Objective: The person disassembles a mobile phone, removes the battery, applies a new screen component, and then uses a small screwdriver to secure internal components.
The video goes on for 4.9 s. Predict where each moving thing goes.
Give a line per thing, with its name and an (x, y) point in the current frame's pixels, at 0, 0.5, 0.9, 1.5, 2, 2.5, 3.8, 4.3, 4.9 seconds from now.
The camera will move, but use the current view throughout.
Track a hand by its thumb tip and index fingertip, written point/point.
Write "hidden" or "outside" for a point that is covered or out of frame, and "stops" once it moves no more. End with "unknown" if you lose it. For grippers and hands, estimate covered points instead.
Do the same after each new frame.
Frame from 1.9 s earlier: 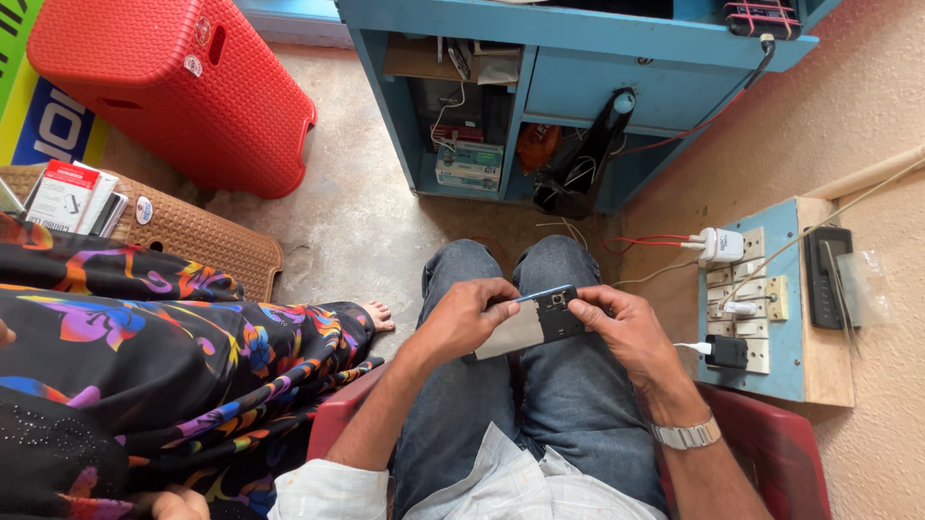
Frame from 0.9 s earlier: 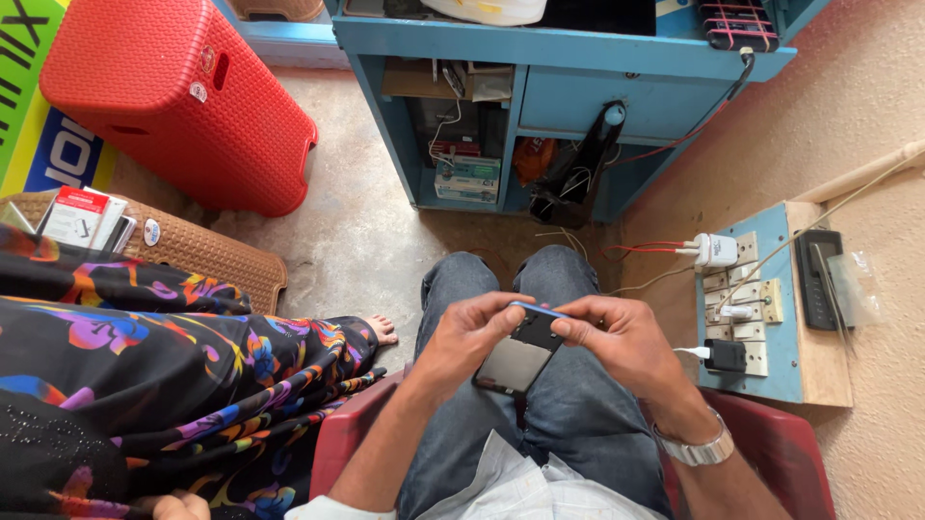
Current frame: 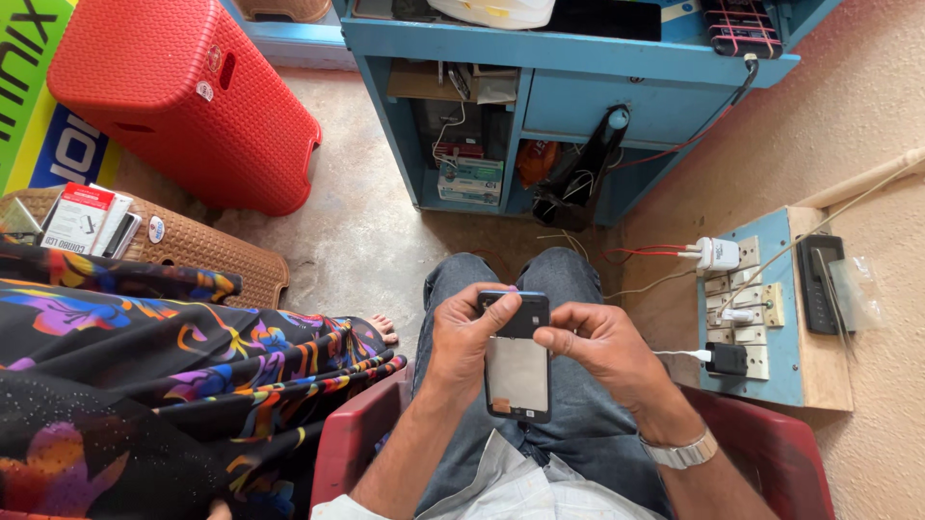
smartphone with back cover removed: (517, 357) (502, 321) (504, 331) (508, 307) (518, 282) (525, 280) (543, 314) (527, 328) (499, 335)
left hand: (508, 300)/(512, 296) (476, 262)/(482, 258) (491, 294)/(496, 287) (461, 276)/(468, 267) (456, 249)/(465, 245) (492, 304)/(476, 243) (485, 338)/(512, 311) (483, 323)/(488, 307) (502, 344)/(504, 328)
right hand: (544, 337)/(534, 334) (534, 356)/(527, 354) (538, 366)/(543, 360) (562, 347)/(562, 327) (565, 323)/(556, 315) (584, 281)/(570, 257) (596, 292)/(568, 268) (575, 345)/(563, 318) (516, 329)/(515, 331)

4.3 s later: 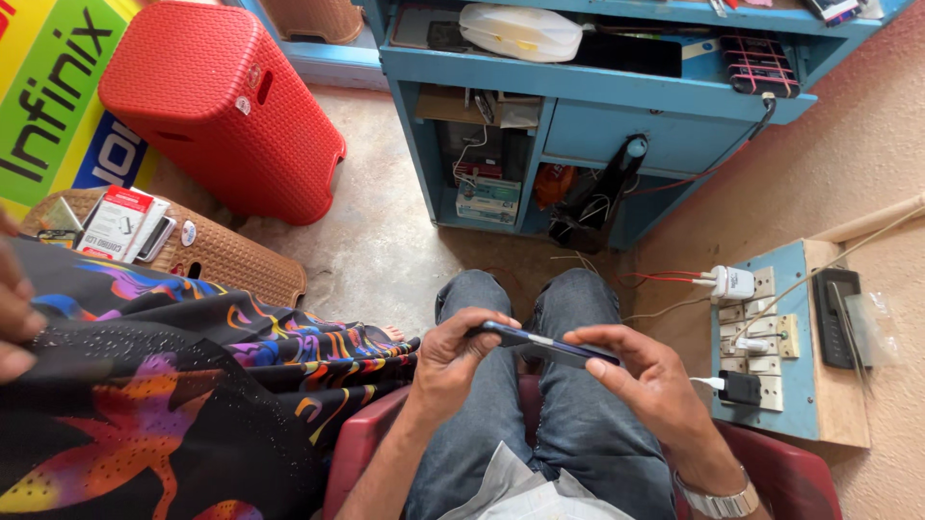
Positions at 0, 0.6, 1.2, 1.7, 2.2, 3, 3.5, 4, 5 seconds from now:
smartphone with back cover removed: (542, 345) (513, 351) (514, 351) (517, 349) (538, 340) (537, 344) (543, 338) (542, 319) (551, 287)
left hand: (499, 339)/(504, 323) (516, 360)/(518, 345) (519, 360)/(523, 345) (521, 358)/(526, 345) (504, 334)/(509, 321) (526, 353)/(516, 332) (506, 338)/(496, 323) (502, 308)/(493, 287) (523, 258)/(524, 245)
right hand: (589, 365)/(577, 337) (530, 346)/(529, 349) (531, 350)/(532, 350) (536, 349)/(536, 348) (553, 358)/(553, 334) (555, 359)/(555, 338) (578, 363)/(572, 331) (605, 338)/(595, 325) (604, 325)/(539, 335)

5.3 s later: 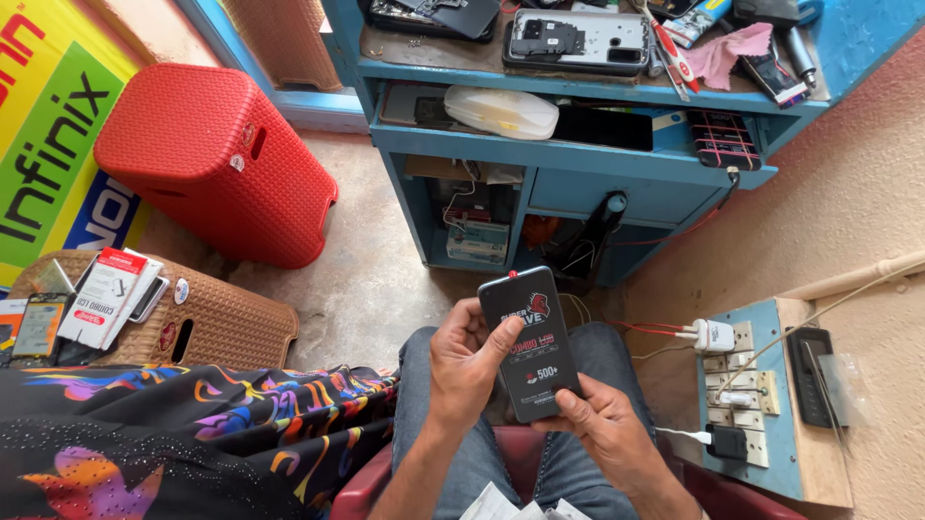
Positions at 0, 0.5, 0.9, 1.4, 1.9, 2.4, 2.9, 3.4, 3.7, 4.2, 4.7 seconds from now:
left hand: (512, 319)/(510, 301) (488, 312)/(495, 291) (490, 313)/(497, 293) (501, 308)/(507, 287) (504, 305)/(509, 287) (503, 304)/(506, 284) stops
right hand: (567, 391)/(539, 381) (559, 391)/(564, 342) (556, 387)/(559, 343) (557, 373)/(559, 336) (557, 372)/(558, 336) (556, 370)/(558, 332) stops

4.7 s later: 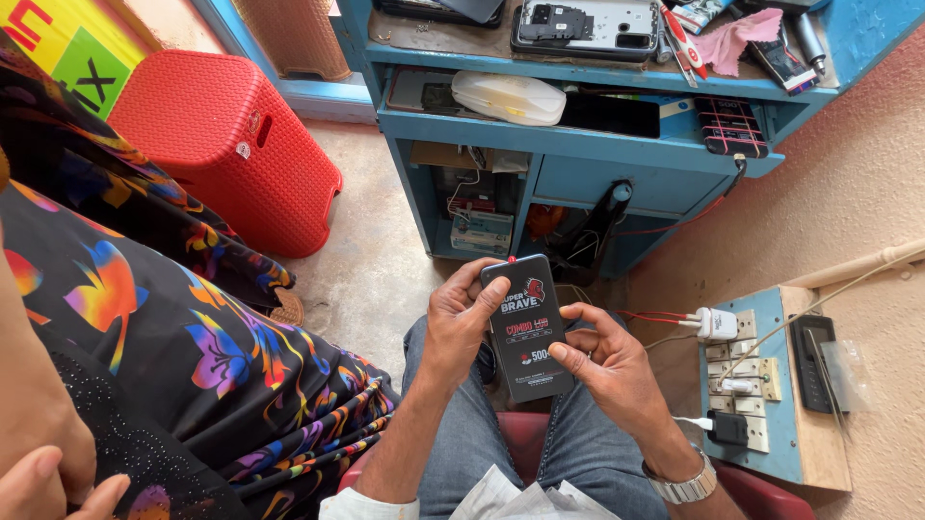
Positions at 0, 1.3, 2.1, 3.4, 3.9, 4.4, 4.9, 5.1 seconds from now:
smartphone with back cover removed: (528, 329) (513, 289) (458, 294) (458, 346) (451, 340) (449, 327) (452, 315) (452, 314)
left hand: (503, 283)/(508, 265) (482, 240)/(460, 210) (445, 265)/(456, 255) (448, 340)/(449, 323) (442, 329)/(447, 317) (439, 313)/(443, 303) (442, 297)/(449, 289) (443, 293)/(450, 288)
right hand: (559, 350)/(558, 314) (560, 325)/(544, 312) outside unknown

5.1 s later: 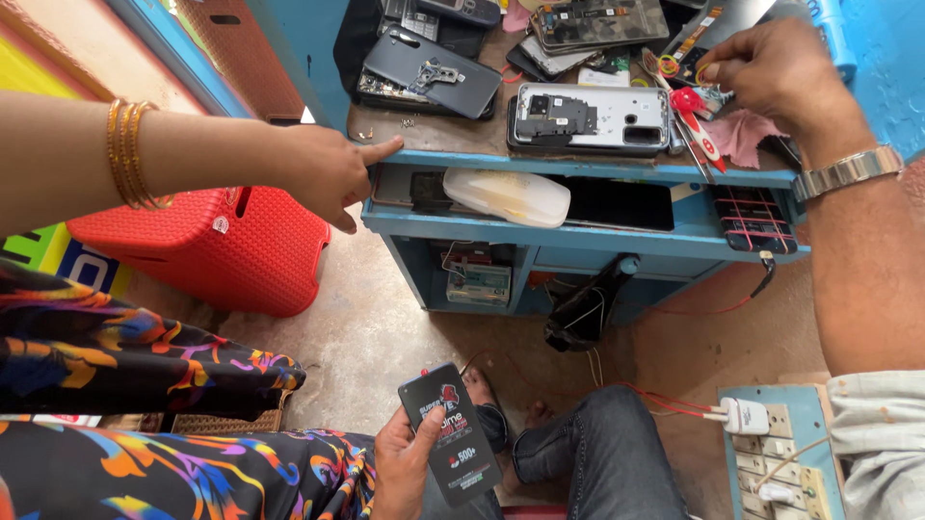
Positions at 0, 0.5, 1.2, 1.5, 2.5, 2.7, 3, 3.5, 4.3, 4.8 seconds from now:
smartphone with back cover removed: (449, 435) (460, 439) (513, 465) (507, 472) (499, 480) (491, 479) (504, 488) (503, 499) (496, 471) (546, 480)
yellow-orange rubber band: (708, 72) (717, 107) (518, 414) (517, 419) (506, 439) (494, 445) (507, 450) (550, 417) hidden hidden
left hand: (438, 411)/(446, 400) (452, 410)/(431, 371) (515, 432)/(517, 412) (501, 436)/(509, 420) (499, 444)/(500, 431) (491, 448)/(491, 436) (508, 459)/(509, 443) (505, 480)/(464, 410) (488, 454)/(471, 428) (535, 479)/(528, 429)
right hand: (713, 74)/(712, 63) (720, 122)/(714, 117) (524, 416)/(516, 400) (526, 419)/(516, 402) (513, 449)/(513, 440) (517, 461)/(506, 465) (529, 448)/(503, 449) (548, 432)/(541, 397) (531, 477)/(516, 448) (534, 503)/(505, 502)

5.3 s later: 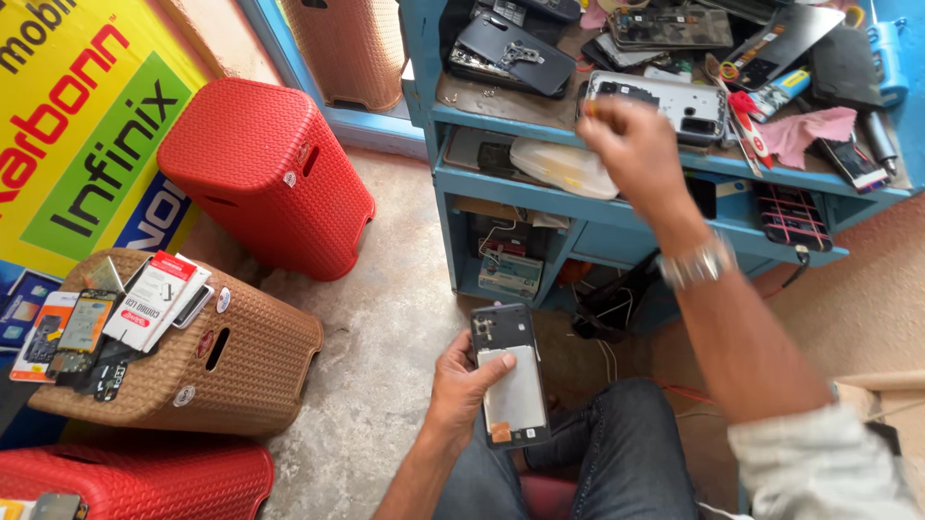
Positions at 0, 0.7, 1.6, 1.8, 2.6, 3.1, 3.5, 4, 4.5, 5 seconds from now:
smartphone with back cover removed: (510, 376) (512, 376) (522, 393) (520, 404) (527, 408) (465, 411) (412, 414) (404, 393) (436, 437) hidden
yellow-orange rubber band: (590, 108) (541, 6) (540, 342) (529, 361) (538, 337) (737, 316) (729, 371) hidden hidden hidden
small metal phone bracket: (520, 55) (525, 43) (513, 340) (511, 352) hidden hidden hidden (517, 428) (516, 398) (521, 403)
left hand: (513, 356)/(504, 334) (514, 359)/(508, 336) (523, 371)/(515, 343) (520, 380)/(516, 345) (488, 382)/(518, 344) (433, 393)/(460, 343) (388, 408)/(397, 345) (410, 399)/(392, 338) (444, 383)/(428, 355) (463, 334)/(460, 329)
right hand: (585, 135)/(584, 120) (537, 30)/(543, 13) (528, 352)/(535, 344) (520, 375)/(517, 364) (522, 375)/(531, 343) (715, 321)/(724, 305) (714, 379)/(719, 363) (552, 400)/(554, 401) (515, 407)/(520, 410) (510, 407)/(528, 402)

